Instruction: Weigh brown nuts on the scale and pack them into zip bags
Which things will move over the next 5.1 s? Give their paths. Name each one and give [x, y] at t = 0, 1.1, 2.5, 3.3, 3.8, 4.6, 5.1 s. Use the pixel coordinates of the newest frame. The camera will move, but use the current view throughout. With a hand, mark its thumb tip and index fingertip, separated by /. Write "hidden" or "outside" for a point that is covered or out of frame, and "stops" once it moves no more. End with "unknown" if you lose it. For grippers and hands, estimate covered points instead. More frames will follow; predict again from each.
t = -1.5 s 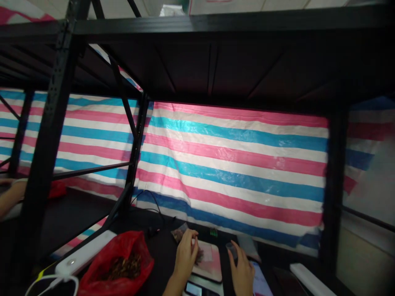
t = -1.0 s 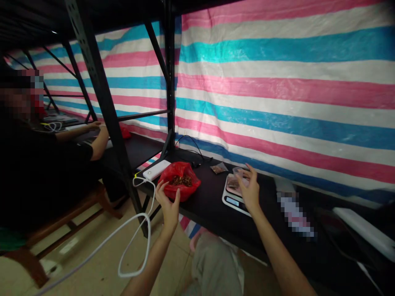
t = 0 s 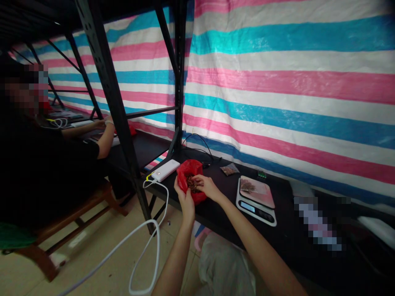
small clear plastic cup: [192, 183] [257, 181] [282, 184] [297, 183] [292, 186] [281, 185] [286, 189]
clear zip bag with nuts: [250, 187] [250, 187] [264, 184] [265, 184] [259, 187] [251, 186] [251, 186]
left hand: [188, 188]/[177, 177] [203, 184]/[202, 177] [276, 189]/[264, 166] [275, 181]/[263, 161] [269, 187]/[264, 169] [261, 173]/[263, 175] unknown
right hand: [196, 187]/[191, 180] [257, 184]/[257, 174] [285, 187]/[284, 181] [298, 188]/[299, 179] [292, 187]/[295, 181] [288, 187]/[285, 178] [293, 189]/[290, 182]

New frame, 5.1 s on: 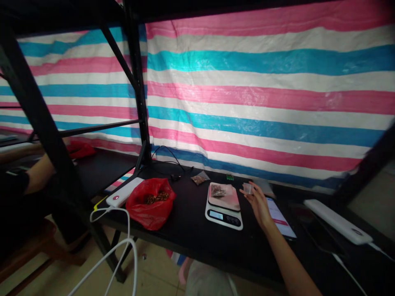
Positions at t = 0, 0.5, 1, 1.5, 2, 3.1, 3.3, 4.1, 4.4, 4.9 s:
small clear plastic cup: [248, 188] [228, 186] [164, 197] [158, 204] [157, 206] [197, 182] [228, 177] [239, 179] [240, 181] [238, 182]
clear zip bag with nuts: [220, 192] [220, 192] [220, 192] [220, 192] [220, 192] [220, 192] [220, 192] [225, 186] stops
right hand: [252, 188]/[250, 181] [230, 189]/[230, 180] [166, 199]/[160, 193] [161, 202]/[155, 203] [163, 207]/[152, 208] [199, 186]/[199, 176] [231, 181]/[232, 173] [243, 183]/[244, 177] [243, 184]/[242, 177] [242, 186]/[241, 178]

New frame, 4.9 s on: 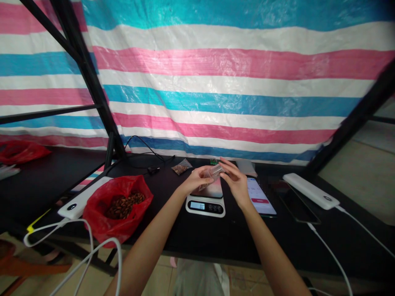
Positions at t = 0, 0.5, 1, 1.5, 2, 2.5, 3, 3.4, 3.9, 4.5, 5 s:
small clear plastic cup: [217, 170] [218, 171] [230, 166] [225, 174] [226, 176] [226, 173] stops
clear zip bag with nuts: [206, 178] [204, 179] [204, 174] [200, 170] [200, 180] [200, 180] [200, 180] [200, 180] [200, 180] [207, 179] [209, 181]
left hand: [215, 181]/[217, 168] [215, 181]/[216, 168] [208, 170]/[212, 163] [207, 176]/[207, 162] [201, 169]/[201, 160] [187, 162]/[187, 161] [189, 162]/[188, 162] [189, 162]/[188, 162] [189, 161]/[188, 161] [209, 172]/[211, 169] [211, 171]/[212, 171]
right hand: [221, 174]/[220, 165] [224, 172]/[221, 163] [236, 165]/[232, 167] [226, 172]/[224, 169] [224, 176]/[224, 173] [231, 174]/[225, 170] [230, 171]/[230, 168] [222, 172]/[219, 178] [212, 178]/[214, 184] [209, 180]/[211, 179] [218, 172]/[218, 173]

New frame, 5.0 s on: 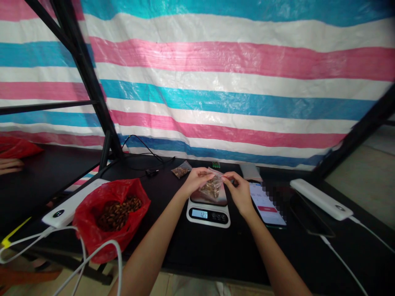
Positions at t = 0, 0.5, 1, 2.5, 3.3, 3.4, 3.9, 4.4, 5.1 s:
clear zip bag with nuts: [212, 186] [214, 186] [213, 185] [209, 186] [212, 187] [212, 189] [211, 188] [211, 189] [182, 168]
left hand: [216, 176]/[216, 175] [211, 170]/[214, 173] [213, 171]/[214, 173] [209, 171]/[210, 172] [214, 175]/[213, 175] [213, 176]/[213, 176] [215, 177]/[215, 176] [210, 176]/[212, 176] [173, 167]/[171, 160]
right hand: [222, 177]/[223, 177] [226, 175]/[229, 171] [225, 176]/[226, 172] [219, 177]/[218, 176] [218, 177]/[216, 176] [218, 178]/[216, 177] [218, 178]/[215, 178] [218, 177]/[215, 178] [230, 178]/[233, 169]

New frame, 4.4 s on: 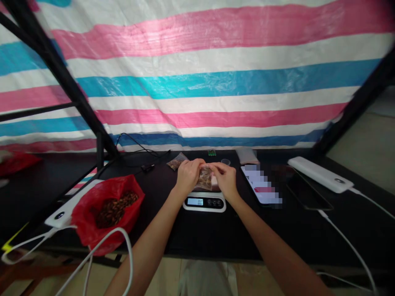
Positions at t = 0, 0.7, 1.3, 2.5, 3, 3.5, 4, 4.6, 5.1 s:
small clear plastic cup: [225, 163] [224, 164] [224, 164] hidden [105, 210] [107, 209] [160, 171] [204, 175] [204, 175]
clear zip bag with nuts: [205, 178] [176, 160] stops
red plastic bag of nuts: [109, 212] [109, 212] [109, 212] [111, 216] [101, 212] [102, 214] stops
left hand: [201, 164]/[204, 164] [166, 160]/[163, 154] [96, 226]/[101, 208] [109, 245]/[95, 233] [89, 237]/[102, 222] [84, 240]/[95, 226] [92, 249]/[40, 260] [134, 230]/[134, 215] [172, 209]/[176, 202]
right hand: [209, 165]/[207, 166] [224, 164]/[227, 155] [220, 164]/[226, 156] [123, 204]/[117, 205] [120, 208]/[104, 210] [116, 212]/[106, 206] [157, 178]/[161, 166] [216, 172]/[223, 157] [291, 188]/[310, 180]

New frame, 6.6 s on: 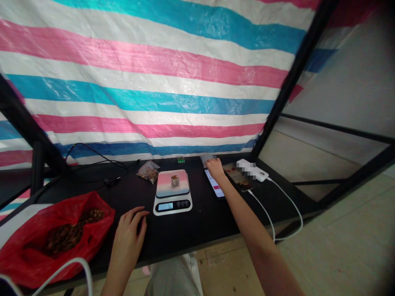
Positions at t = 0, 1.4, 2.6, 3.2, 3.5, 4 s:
empty clear zip bag: [208, 160] [162, 161] [155, 169] [158, 168] [162, 168] [169, 178]
left hand: [146, 219]/[148, 214] [163, 171]/[165, 170] [164, 175]/[169, 178] [167, 176]/[167, 177] [165, 178]/[166, 180] [173, 183]/[174, 168]
right hand: [209, 165]/[207, 166] [170, 172]/[165, 165] [171, 175]/[166, 173] [171, 175]/[168, 168] [176, 169]/[173, 168] [172, 172]/[169, 170]

